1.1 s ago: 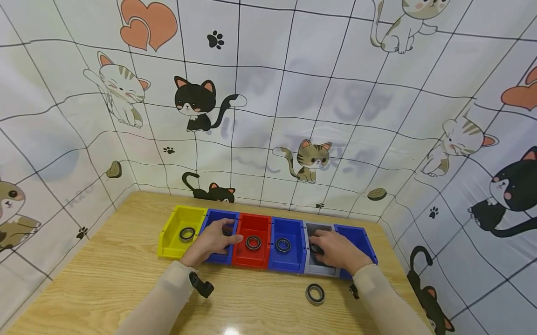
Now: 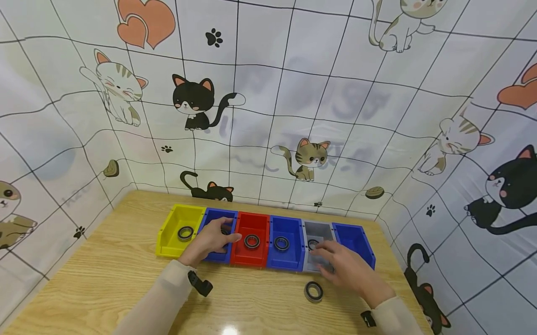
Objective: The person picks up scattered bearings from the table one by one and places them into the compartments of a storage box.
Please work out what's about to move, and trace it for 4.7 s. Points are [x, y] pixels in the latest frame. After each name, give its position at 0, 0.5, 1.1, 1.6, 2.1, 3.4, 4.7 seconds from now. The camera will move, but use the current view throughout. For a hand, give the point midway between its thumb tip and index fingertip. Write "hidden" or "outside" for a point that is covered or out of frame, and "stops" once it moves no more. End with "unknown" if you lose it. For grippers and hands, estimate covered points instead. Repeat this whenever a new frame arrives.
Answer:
black ring bearing: [314, 291] [314, 291] [314, 291] [314, 291] [314, 290] [314, 290] [333, 260]
right hand: [317, 262] [309, 283] [302, 302] [303, 304] [306, 300] [307, 300] [326, 267]

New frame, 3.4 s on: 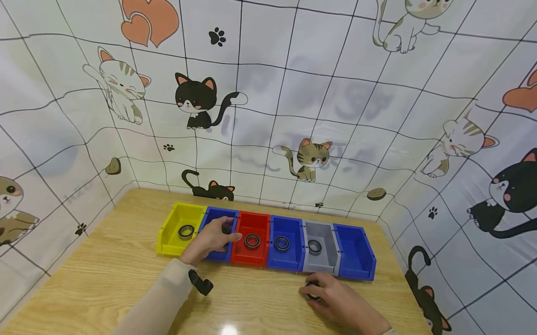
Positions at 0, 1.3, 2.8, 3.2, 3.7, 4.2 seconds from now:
black ring bearing: [314, 290] [333, 261] [351, 250] [350, 251] [350, 254] [352, 255]
right hand: [307, 301] [326, 268] [347, 252] stops

